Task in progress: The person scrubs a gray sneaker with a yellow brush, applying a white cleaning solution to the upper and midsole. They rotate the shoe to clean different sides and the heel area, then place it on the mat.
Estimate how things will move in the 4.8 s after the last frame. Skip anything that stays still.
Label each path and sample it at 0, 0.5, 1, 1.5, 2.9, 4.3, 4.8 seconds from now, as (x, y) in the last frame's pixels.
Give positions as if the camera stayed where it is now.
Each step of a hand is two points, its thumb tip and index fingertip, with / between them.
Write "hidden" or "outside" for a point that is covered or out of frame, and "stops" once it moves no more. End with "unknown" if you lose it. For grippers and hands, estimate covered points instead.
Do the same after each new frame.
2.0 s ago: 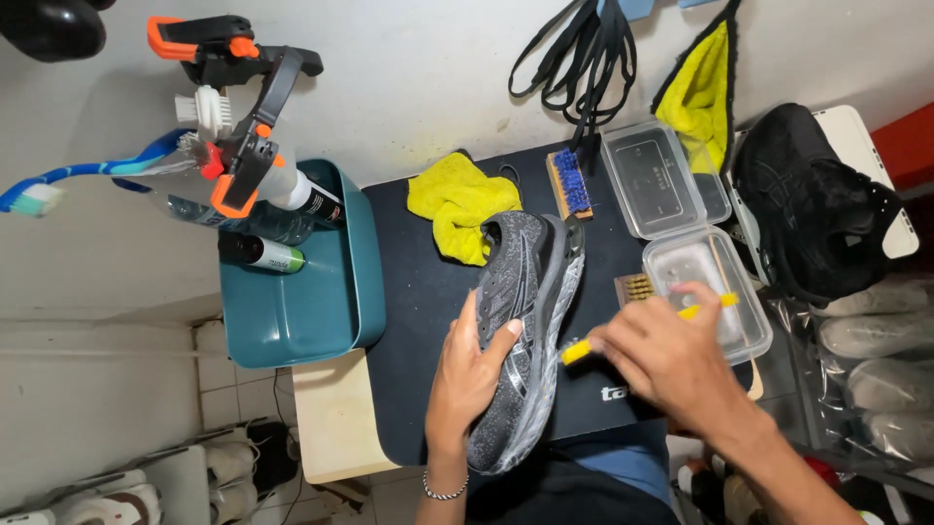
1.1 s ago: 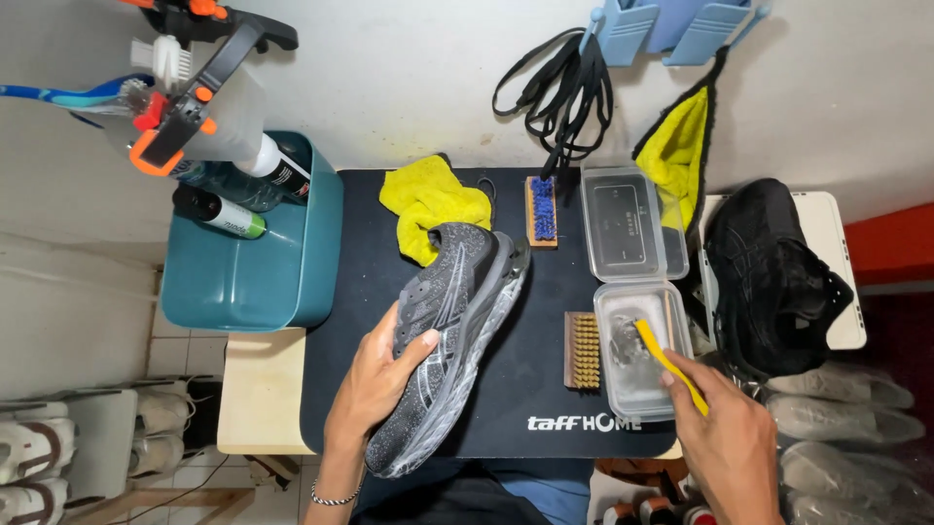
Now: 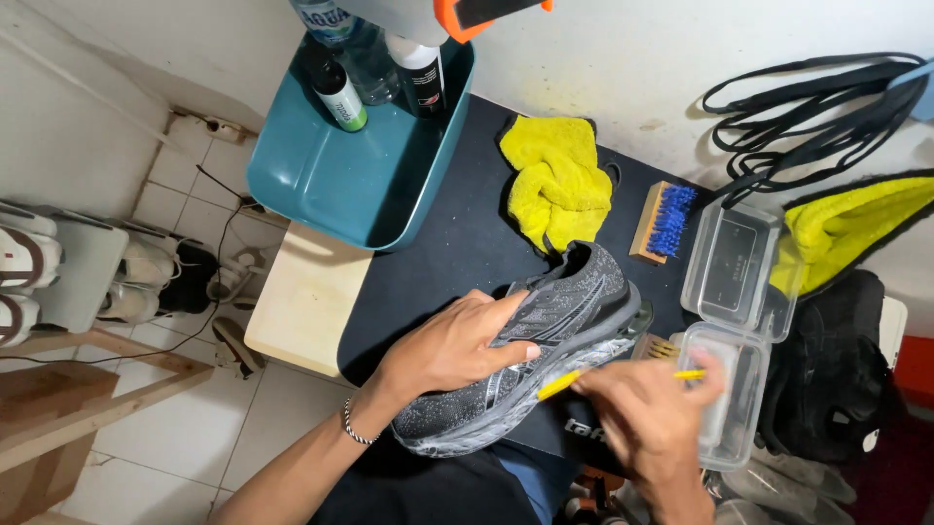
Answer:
gray knit sneaker: (528, 354) (526, 357) (529, 363) (528, 364) (540, 369) (532, 361) (536, 370)
yellow-handled small brush: (620, 379) (657, 363) (681, 367) (646, 368) (586, 418) (634, 377) (688, 351)
left hand: (533, 350)/(524, 315) (535, 354)/(520, 337) (541, 360)/(517, 356) (542, 360)/(523, 358) (544, 367)/(536, 350) (536, 356)/(527, 333) (541, 364)/(529, 333)
right hand: (584, 386)/(582, 387) (621, 363)/(622, 359) (628, 355)/(628, 355) (600, 368)/(603, 367) (536, 431)/(545, 428) (587, 382)/(590, 377) (634, 356)/(629, 354)

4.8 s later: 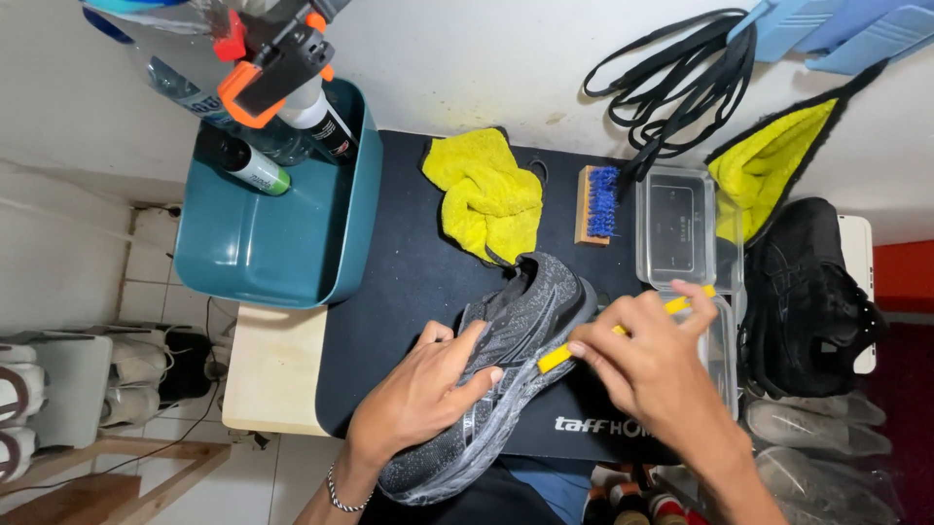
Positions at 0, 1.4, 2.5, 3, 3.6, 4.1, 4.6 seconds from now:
yellow-handled small brush: (626, 327) (573, 386) (608, 371) (651, 352) (601, 373) (575, 410) (601, 390)
left hand: (497, 373)/(486, 345) (499, 371)/(483, 354) (489, 363)/(472, 363) (491, 362)/(482, 348) (493, 363)/(484, 351) (493, 358)/(478, 355) (496, 364)/(475, 354)
right hand: (578, 344)/(575, 343) (535, 399)/(535, 415) (548, 387)/(562, 384) (587, 349)/(601, 353) (546, 382)/(557, 380) (519, 418)/(532, 425) (550, 398)/(555, 396)

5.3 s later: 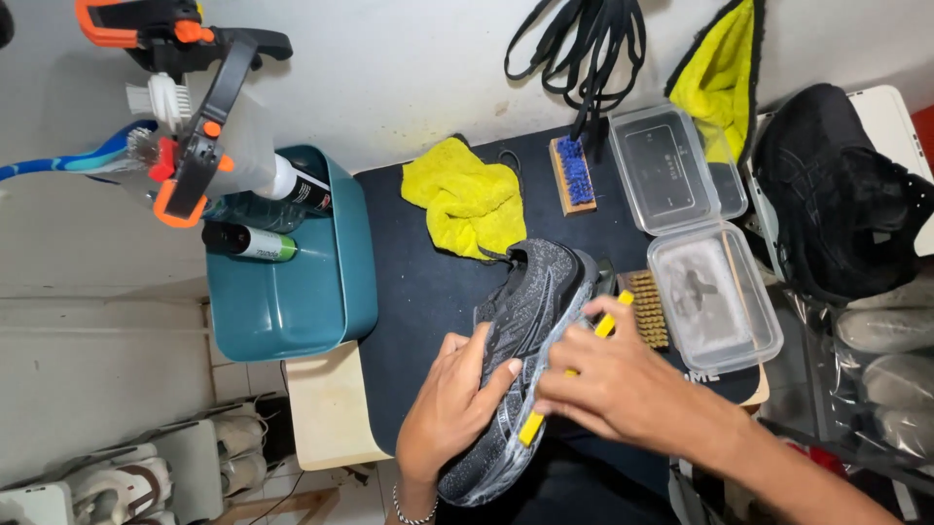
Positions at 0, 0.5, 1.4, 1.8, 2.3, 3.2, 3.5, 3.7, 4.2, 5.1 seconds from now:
gray knit sneaker: (517, 367) (517, 368) (515, 368) (519, 375) (520, 374) (534, 373) (535, 381) (532, 382) (527, 384) (522, 380)
yellow-handled small brush: (576, 367) (613, 329) (624, 299) (657, 247) (632, 271) (580, 438) (575, 480) (603, 456) (582, 466) (573, 439)
left hand: (515, 361)/(498, 363) (508, 356)/(490, 329) (509, 355)/(493, 335) (515, 360)/(498, 341) (520, 362)/(499, 344) (526, 371)/(517, 370) (527, 379)/(522, 360) (530, 381)/(524, 357) (525, 378)/(515, 360) (523, 373)/(512, 343)
right hand: (534, 407)/(556, 402) (567, 349)/(575, 349) (573, 327)/(576, 320) (603, 270)/(608, 275) (583, 301)/(599, 299) (531, 460)/(551, 462) (519, 500)/(547, 505) (548, 462)/(558, 467) (547, 479)/(553, 475) (545, 451)/(549, 449)

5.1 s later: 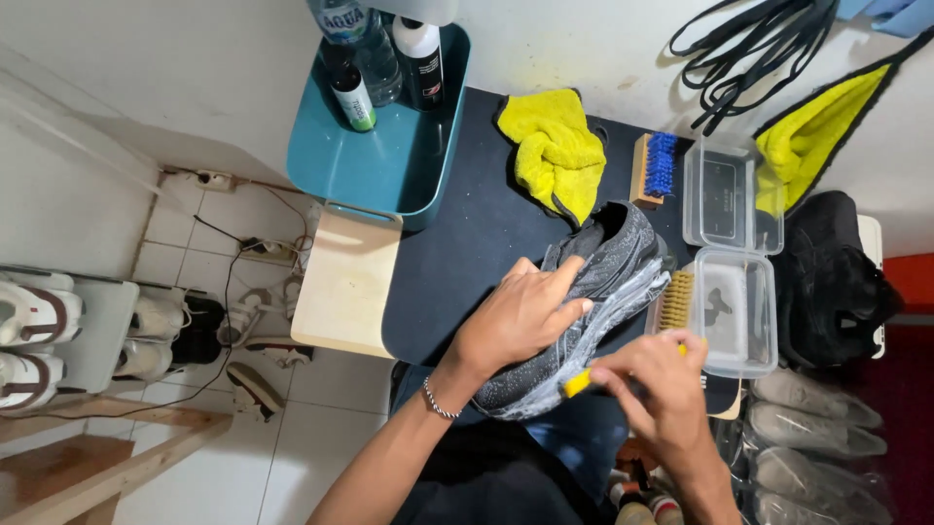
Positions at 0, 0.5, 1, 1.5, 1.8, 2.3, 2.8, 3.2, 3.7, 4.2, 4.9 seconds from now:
gray knit sneaker: (579, 311) (571, 304) (567, 301) (571, 313) (570, 313) (572, 311) (572, 308) (570, 309) (576, 303) (572, 296) (527, 323)
yellow-handled small brush: (626, 366) (628, 365) (655, 373) (690, 359) (686, 364) (713, 347) (702, 355) (710, 303) (742, 291) (733, 263) (746, 355)
left hand: (588, 302)/(579, 277) (577, 296)/(567, 272) (573, 288)/(549, 278) (580, 296)/(559, 277) (575, 301)/(550, 258) (577, 298)/(559, 295) (575, 294)/(565, 277) (575, 297)/(562, 288) (587, 291)/(580, 256) (587, 272)/(584, 239) (529, 308)/(538, 276)
right hand: (595, 371)/(595, 373) (597, 363)/(596, 367) (611, 350)/(619, 361) (643, 330)/(657, 343) (638, 335)/(651, 348) (673, 308)/(682, 330) (667, 316)/(667, 329) (715, 309)/(675, 311) (691, 284)/(698, 299) (676, 257)/(683, 254) (736, 351)/(729, 337)

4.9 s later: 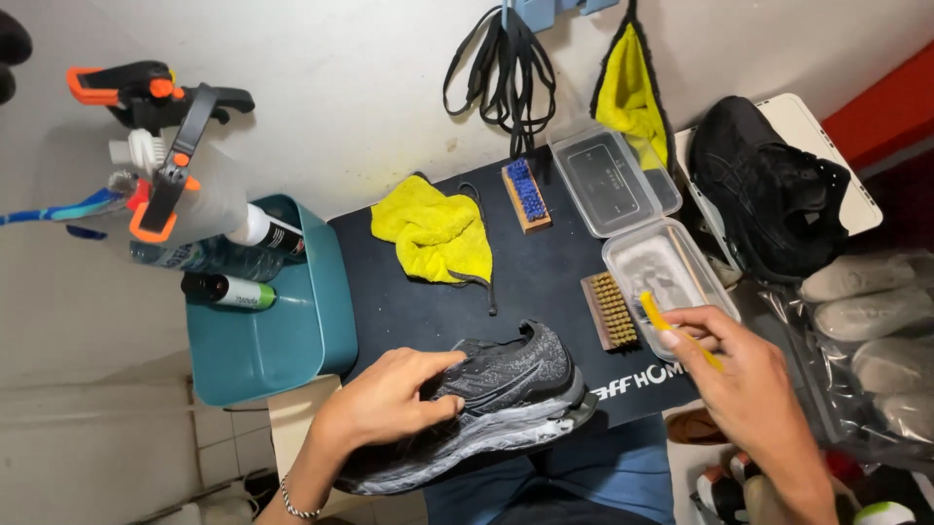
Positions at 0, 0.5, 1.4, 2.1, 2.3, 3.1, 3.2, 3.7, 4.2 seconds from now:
gray knit sneaker: (467, 411) (464, 407) (458, 408) (460, 397) stops
yellow-handled small brush: (683, 335) (738, 324) (712, 360) (640, 376) (633, 366) (621, 359) (636, 348) (617, 389) (640, 379)
left hand: (456, 401)/(464, 355) (483, 393)/(450, 371) (472, 394)/(446, 350) (471, 384)/(446, 344) (473, 386)/(448, 345) (474, 383)/(448, 340) stops
right hand: (669, 338)/(662, 323) (691, 315)/(693, 300) (701, 379)/(694, 348) (620, 381)/(597, 376) (618, 377)/(585, 375) (609, 367)/(582, 372) (621, 355)/(593, 360) (594, 401)/(570, 393) (608, 384)/(589, 373)

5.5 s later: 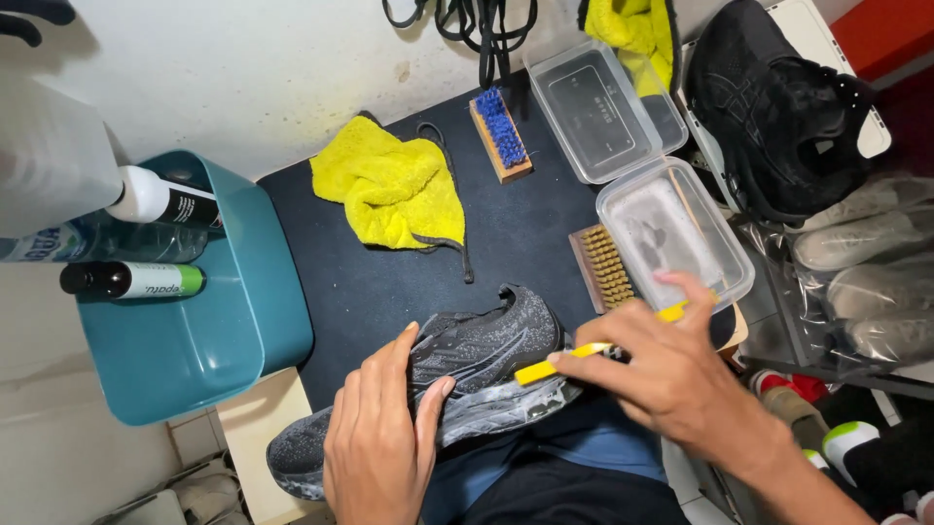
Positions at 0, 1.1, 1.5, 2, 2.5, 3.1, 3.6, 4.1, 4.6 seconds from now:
yellow-handled small brush: (601, 344) (660, 340) (589, 398) (594, 398) (595, 386) (651, 349) (637, 379) (550, 409) (626, 366)
right hand: (585, 354)/(553, 359) (651, 353)/(604, 363) (568, 407)/(538, 422) (574, 406)/(534, 414) (567, 397)/(540, 402) (619, 355)/(599, 356) (585, 374)/(568, 383) (515, 407)/(499, 407) (585, 380)/(567, 378)

